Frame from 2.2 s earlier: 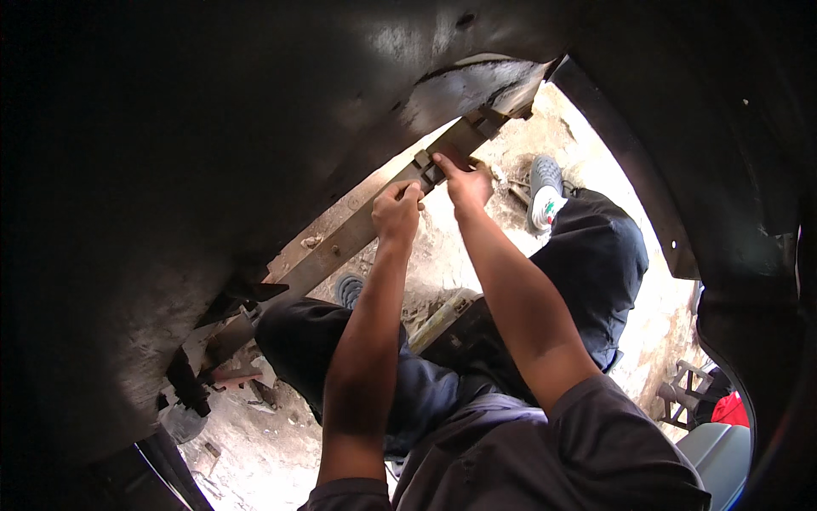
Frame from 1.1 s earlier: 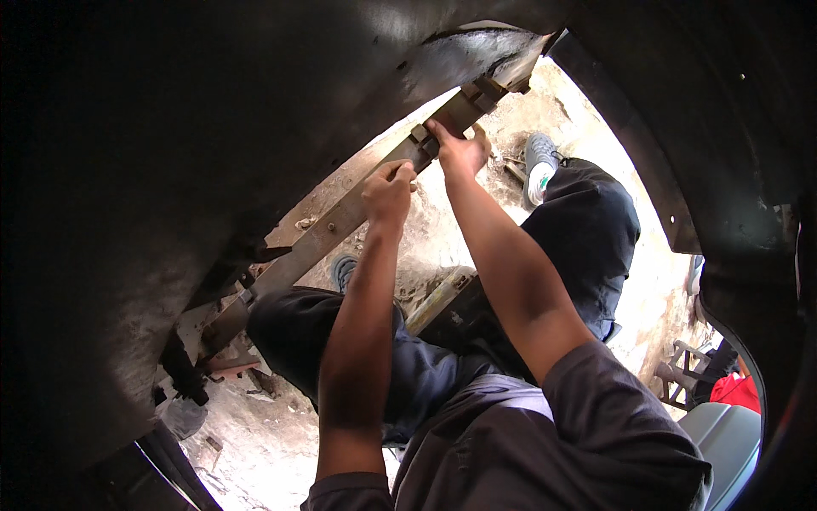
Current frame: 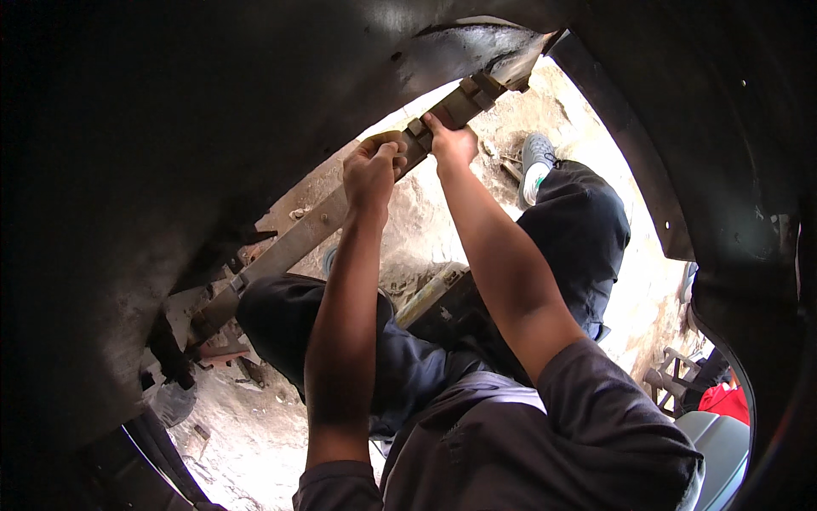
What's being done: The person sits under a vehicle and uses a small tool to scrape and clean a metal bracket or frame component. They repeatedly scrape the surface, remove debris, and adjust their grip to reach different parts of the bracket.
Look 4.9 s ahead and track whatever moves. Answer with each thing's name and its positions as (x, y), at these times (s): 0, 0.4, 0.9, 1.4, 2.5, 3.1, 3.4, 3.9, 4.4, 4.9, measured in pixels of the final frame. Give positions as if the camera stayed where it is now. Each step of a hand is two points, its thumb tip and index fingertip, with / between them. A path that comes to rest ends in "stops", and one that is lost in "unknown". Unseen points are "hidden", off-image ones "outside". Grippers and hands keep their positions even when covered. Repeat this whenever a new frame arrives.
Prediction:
small brown piece of sandpaper: (444, 118) (447, 123) (455, 132) (444, 126) (452, 125) (451, 138) (463, 165) (452, 197) (423, 201) (396, 151)
left hand: (392, 145)/(398, 135) (387, 139)/(394, 126) (369, 137)/(380, 124) (381, 137)/(388, 124) (382, 133)/(389, 121) (383, 138)/(390, 128) (405, 145)/(405, 141) (446, 187)/(436, 185) (413, 189)/(420, 190) (401, 148)/(394, 152)
right hand: (426, 116)/(447, 128) (428, 124)/(446, 136) (435, 132)/(459, 140) (425, 125)/(451, 133) (424, 128)/(451, 137) (432, 142)/(449, 159) (458, 156)/(460, 166) (452, 197)/(457, 189) (424, 219)/(429, 200) (438, 245)/(438, 240)

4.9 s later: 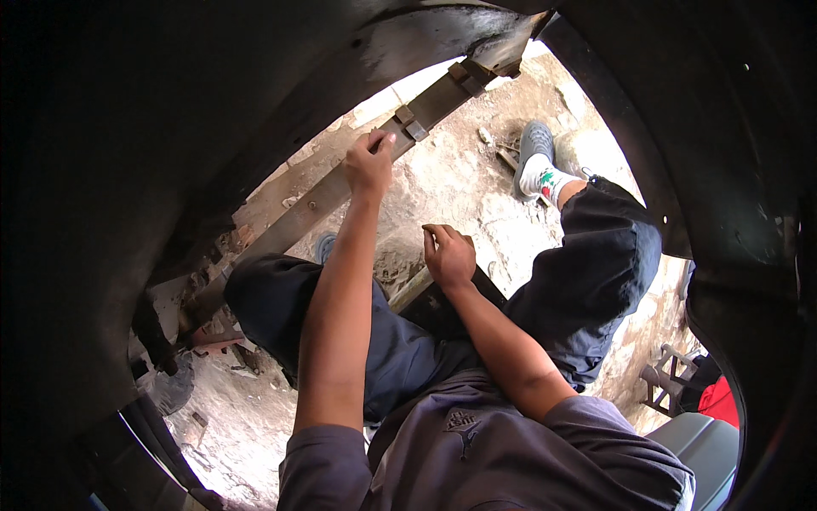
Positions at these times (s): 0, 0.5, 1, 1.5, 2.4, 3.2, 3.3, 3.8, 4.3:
right hand: (429, 233)/(429, 228) (425, 235)/(428, 235) (424, 236)/(427, 235) (427, 232)/(429, 231) (422, 146)/(388, 106) (410, 124)/(395, 110) stops

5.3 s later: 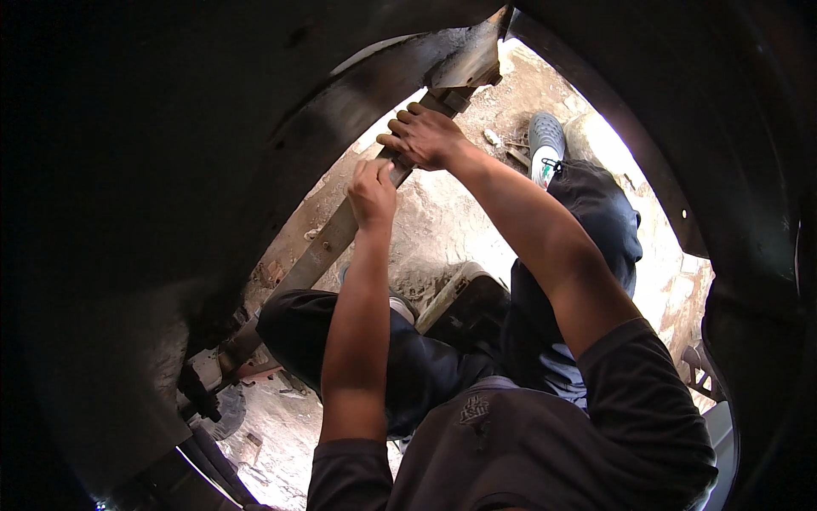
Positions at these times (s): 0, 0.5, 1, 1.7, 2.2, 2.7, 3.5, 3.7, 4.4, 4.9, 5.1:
small brown piece of sandpaper: hidden hidden hidden hidden hidden hidden (381, 163) (382, 164) (387, 167) (394, 183) (387, 187)
left hand: (387, 162)/(384, 164) (389, 168)/(386, 170) (388, 164)/(386, 165) (389, 158)/(384, 160) (386, 164)/(382, 168) (386, 164)/(381, 169) (387, 161)/(381, 166) (394, 168)/(391, 172) (393, 164)/(390, 167) (397, 176)/(393, 180) (392, 171)/(387, 174)
right hand: (398, 151)/(386, 140) (395, 149)/(390, 140) (396, 149)/(383, 133) (408, 136)/(403, 130) (411, 138)/(403, 132) stops

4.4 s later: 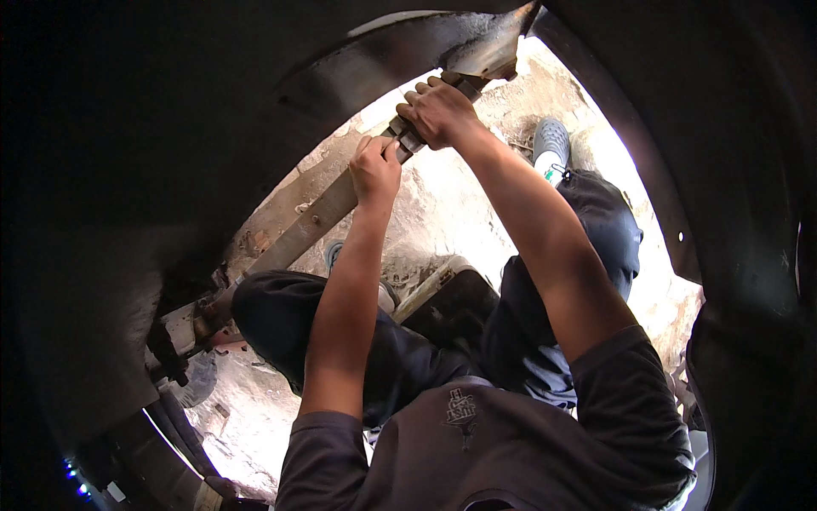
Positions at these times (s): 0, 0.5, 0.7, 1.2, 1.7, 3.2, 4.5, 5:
small brown piece of sandpaper: (389, 147) (394, 164) (387, 167) (370, 176) (367, 183) (368, 178) (397, 152) (383, 171)
left hand: (396, 144)/(392, 147) (399, 157)/(394, 160) (394, 151)/(389, 154) (379, 171)/(376, 170) (374, 180)/(373, 180) (377, 174)/(375, 173) (403, 153)/(400, 151) (390, 167)/(388, 167)

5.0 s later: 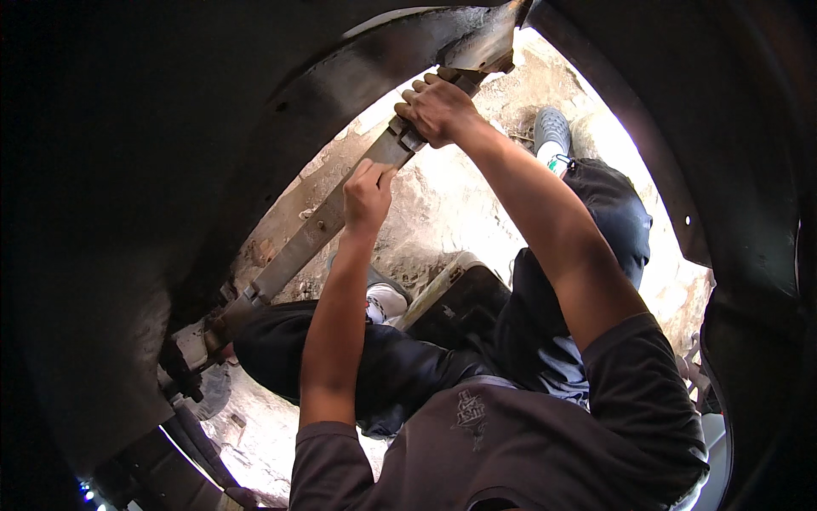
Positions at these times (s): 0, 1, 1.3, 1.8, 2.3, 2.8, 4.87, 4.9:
small brown piece of sandpaper: (384, 174) (394, 162) (377, 179) (381, 180) (384, 180) (396, 162) (371, 188) (373, 182)
left hand: (391, 169)/(389, 169) (401, 158)/(398, 158) (385, 173)/(382, 174) (398, 150)/(395, 150) (391, 176)/(388, 175) (400, 160)/(397, 158) (377, 184)/(375, 184) (381, 179)/(378, 180)

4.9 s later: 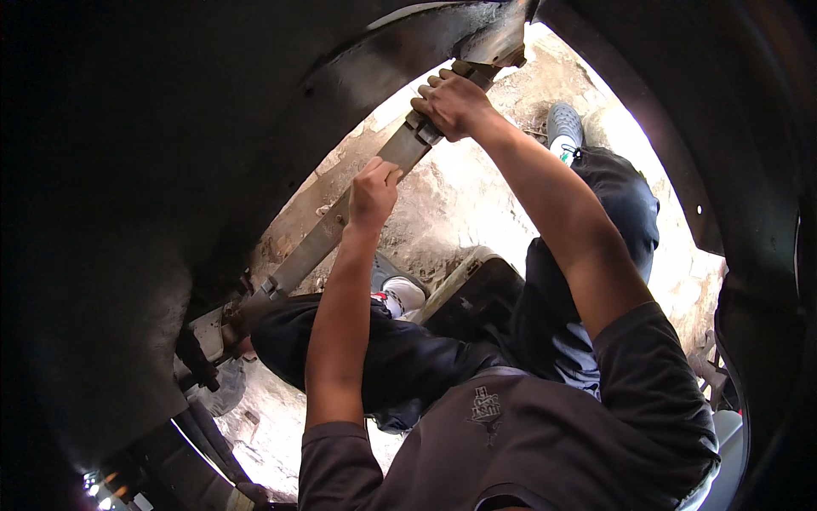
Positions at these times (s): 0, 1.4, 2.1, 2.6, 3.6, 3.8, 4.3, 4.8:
small brown piece of sandpaper: (391, 172) (386, 175) (393, 160) (362, 207) (352, 215) (358, 205) (367, 195) (380, 170)
left hand: (398, 170)/(395, 171) (393, 172)/(389, 171) (400, 158)/(396, 159) (368, 202)/(365, 202) (360, 210)/(359, 210) (365, 201)/(362, 201) (373, 190)/(371, 189) (387, 168)/(384, 167)

